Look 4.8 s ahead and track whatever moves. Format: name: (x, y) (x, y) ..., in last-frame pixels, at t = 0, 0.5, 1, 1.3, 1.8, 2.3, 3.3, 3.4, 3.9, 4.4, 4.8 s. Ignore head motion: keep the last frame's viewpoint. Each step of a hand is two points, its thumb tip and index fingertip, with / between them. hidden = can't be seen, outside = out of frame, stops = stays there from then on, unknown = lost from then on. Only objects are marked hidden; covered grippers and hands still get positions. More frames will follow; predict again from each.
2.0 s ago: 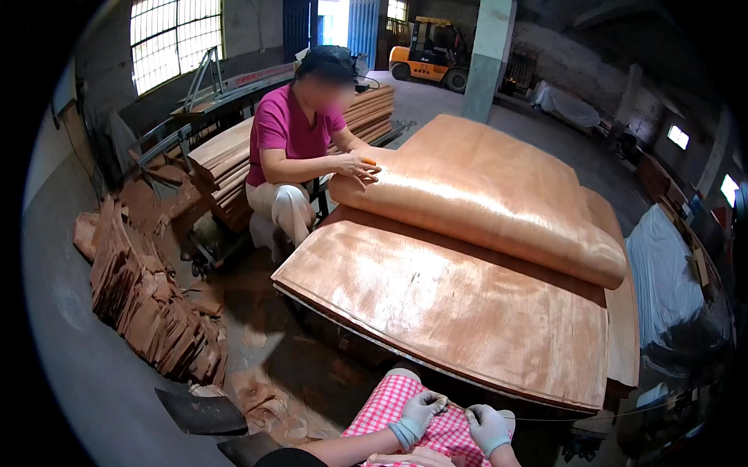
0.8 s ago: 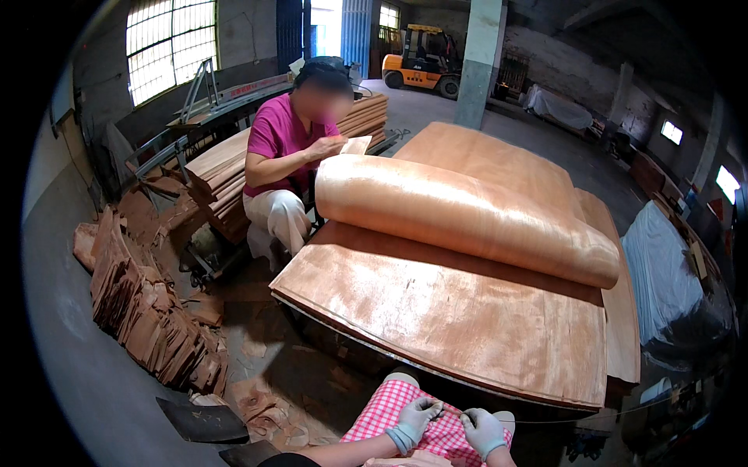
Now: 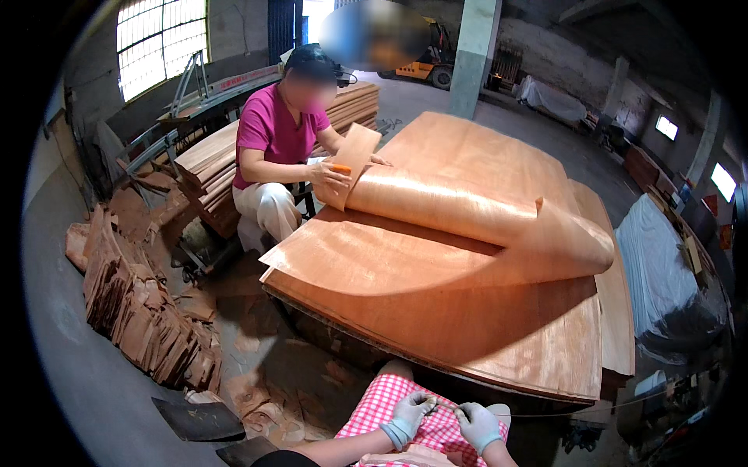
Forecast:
thin brown paper tape strip: (446, 406) (451, 400) (386, 352) (377, 346) (374, 345) (393, 360) (531, 392) (535, 394) (612, 418) (539, 406) (489, 417)
left hand: (433, 400)/(435, 399) (432, 396)/(432, 393) (284, 292)/(280, 293) (275, 286)/(271, 288) (271, 291)/(266, 290) (261, 286)/(235, 280) (460, 377)/(463, 340) (458, 376)/(462, 340) (460, 377)/(464, 342) (481, 413)/(484, 393) (436, 417)/(436, 409)
right hand: (456, 412)/(459, 410) (465, 406)/(465, 402) (527, 386)/(529, 385) (517, 382)/(519, 387) (498, 385)/(501, 388) (495, 386)/(506, 391) (583, 402)/(582, 401) (590, 403)/(589, 402) (586, 414)/(584, 417) (487, 404)/(486, 402) (429, 413)/(426, 409)

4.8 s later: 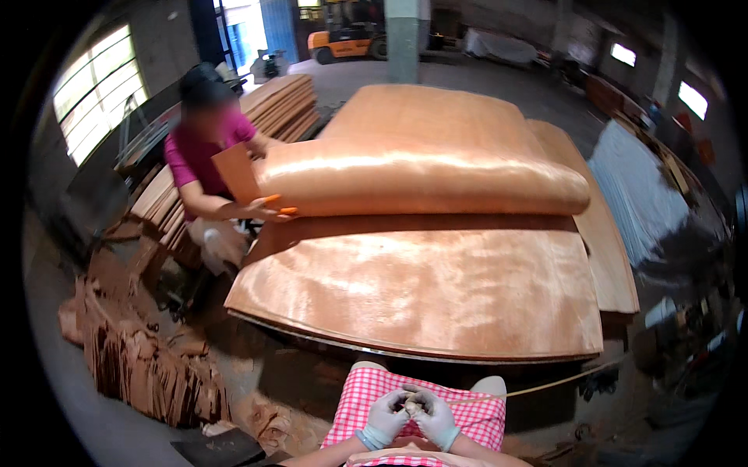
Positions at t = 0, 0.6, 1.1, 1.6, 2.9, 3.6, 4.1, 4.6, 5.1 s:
thin brown paper tape strip: (473, 398) (483, 397) (406, 369) (381, 364) (335, 286) (329, 235) (331, 235) (334, 241) (323, 237)
left hand: (416, 408)/(416, 399) (418, 396)/(421, 393) (353, 353)/(355, 353) (324, 338)/(321, 339) (283, 270)/(280, 270) (282, 229)/(279, 231) (291, 232)/(278, 227) (295, 241)/(290, 235) (298, 244)/(293, 235)
right hand: (407, 406)/(404, 401) (417, 398)/(415, 390) (452, 379)/(454, 376) (441, 384)/(446, 384) (392, 303)/(401, 310) (366, 237)/(372, 244) (371, 238)/(376, 243) (374, 243)/(380, 249) (345, 242)/(352, 248)

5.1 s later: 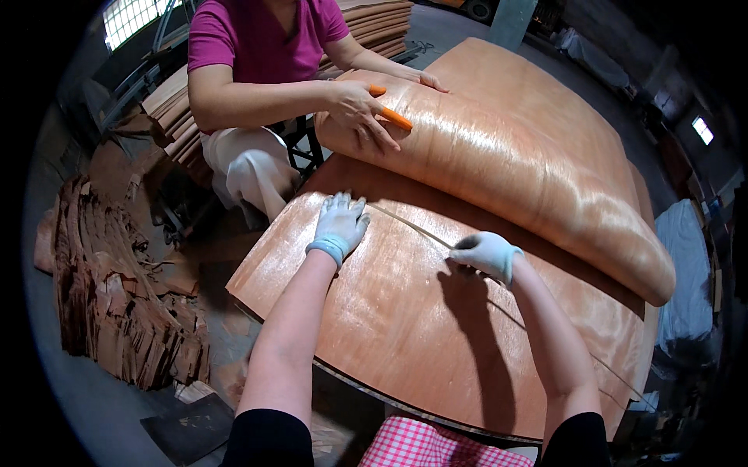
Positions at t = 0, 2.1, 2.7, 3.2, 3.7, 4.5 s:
thin brown paper tape strip: (411, 226) (355, 271) (357, 277) (361, 339) (371, 449) (403, 441)
left hand: (367, 217)/(361, 198) (325, 272)/(313, 253) unknown
right hand: (450, 255)/(453, 263) (379, 285)/(381, 292) (388, 300)/(392, 302) (377, 363)/(376, 361) outside/(385, 454) outside

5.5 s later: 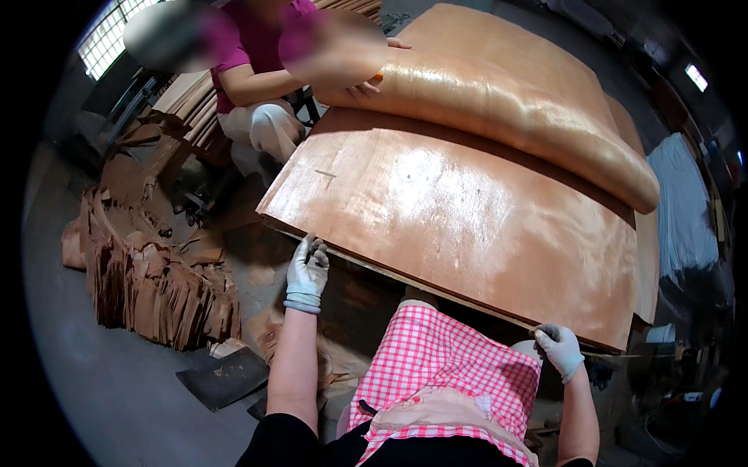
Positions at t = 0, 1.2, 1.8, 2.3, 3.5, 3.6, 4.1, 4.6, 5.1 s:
thin brown paper tape strip: (427, 292) (444, 318) (459, 310) (450, 314) (449, 312) (478, 319) (511, 321) (464, 309) (415, 284)
left hand: (303, 239)/(311, 235) (258, 240)/(260, 231) (264, 242)/(271, 243) (265, 241)/(271, 243) (251, 247)/(253, 238) (261, 245)/(262, 234) (261, 235)/(264, 236) (261, 237)/(265, 229) (269, 231)/(274, 225)
right hand: (537, 334)/(533, 335) (508, 340)/(505, 332) (527, 336)/(528, 321) (521, 338)/(519, 332) (554, 311)/(549, 306) (577, 325)/(573, 316) (603, 350)/(606, 341) (578, 331)/(578, 330) (523, 317)/(521, 324)

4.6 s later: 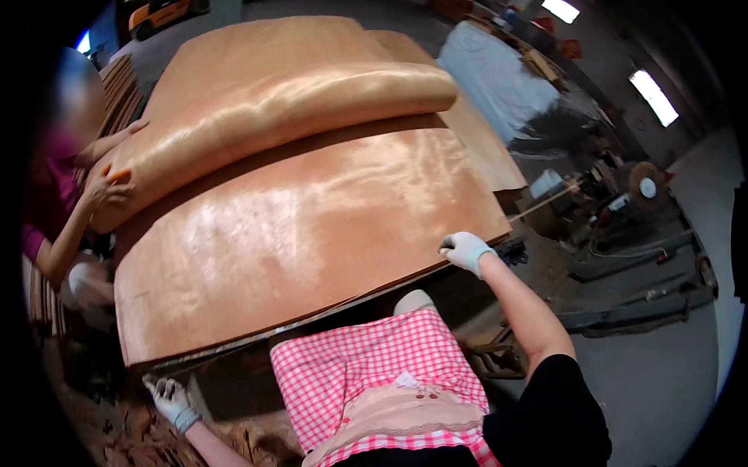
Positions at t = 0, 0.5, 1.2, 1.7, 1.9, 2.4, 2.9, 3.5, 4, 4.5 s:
thin brown paper tape strip: (321, 320) (261, 336) (206, 340) (209, 335) (243, 346) (225, 347) (223, 342) (236, 337) stops
left hand: (149, 380)/(146, 371) (147, 372)/(146, 365) (148, 359)/(148, 353) (217, 353)/(232, 348) (211, 342)/(217, 335) (175, 360)/(178, 357) (163, 356)/(163, 359) (144, 347)/(145, 356) stops
right hand: (446, 254)/(446, 252) (366, 295)/(374, 299) (246, 323)/(257, 322) (251, 329)/(259, 325) (267, 346)/(273, 340) (274, 329)/(283, 330) (282, 314)/(287, 313) (359, 289)/(367, 291) (345, 294)/(353, 292) (354, 295)/(360, 296)

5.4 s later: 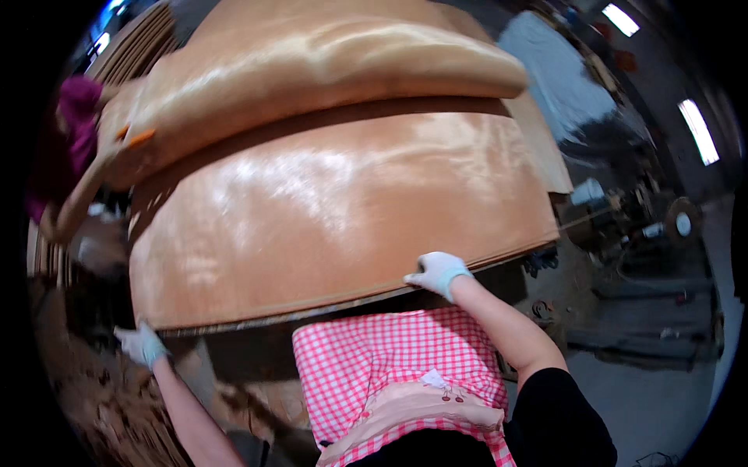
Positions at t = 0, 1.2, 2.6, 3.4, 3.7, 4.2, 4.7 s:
thin brown paper tape strip: (298, 305) (467, 258) (473, 325) (293, 303) (264, 304) (263, 315) (294, 305)
left hand: (138, 318)/(119, 331) (339, 282)/(318, 252) (404, 353)/(398, 340) (180, 322)/(178, 322) (144, 322)/(144, 327) (149, 325)/(148, 330) (141, 329)/(134, 352)
right hand: (405, 279)/(422, 274) (540, 234)/(540, 230) (402, 362)/(397, 357) (458, 261)/(457, 259) (452, 257)/(456, 256) (433, 269)/(437, 268) (435, 264)/(448, 261)

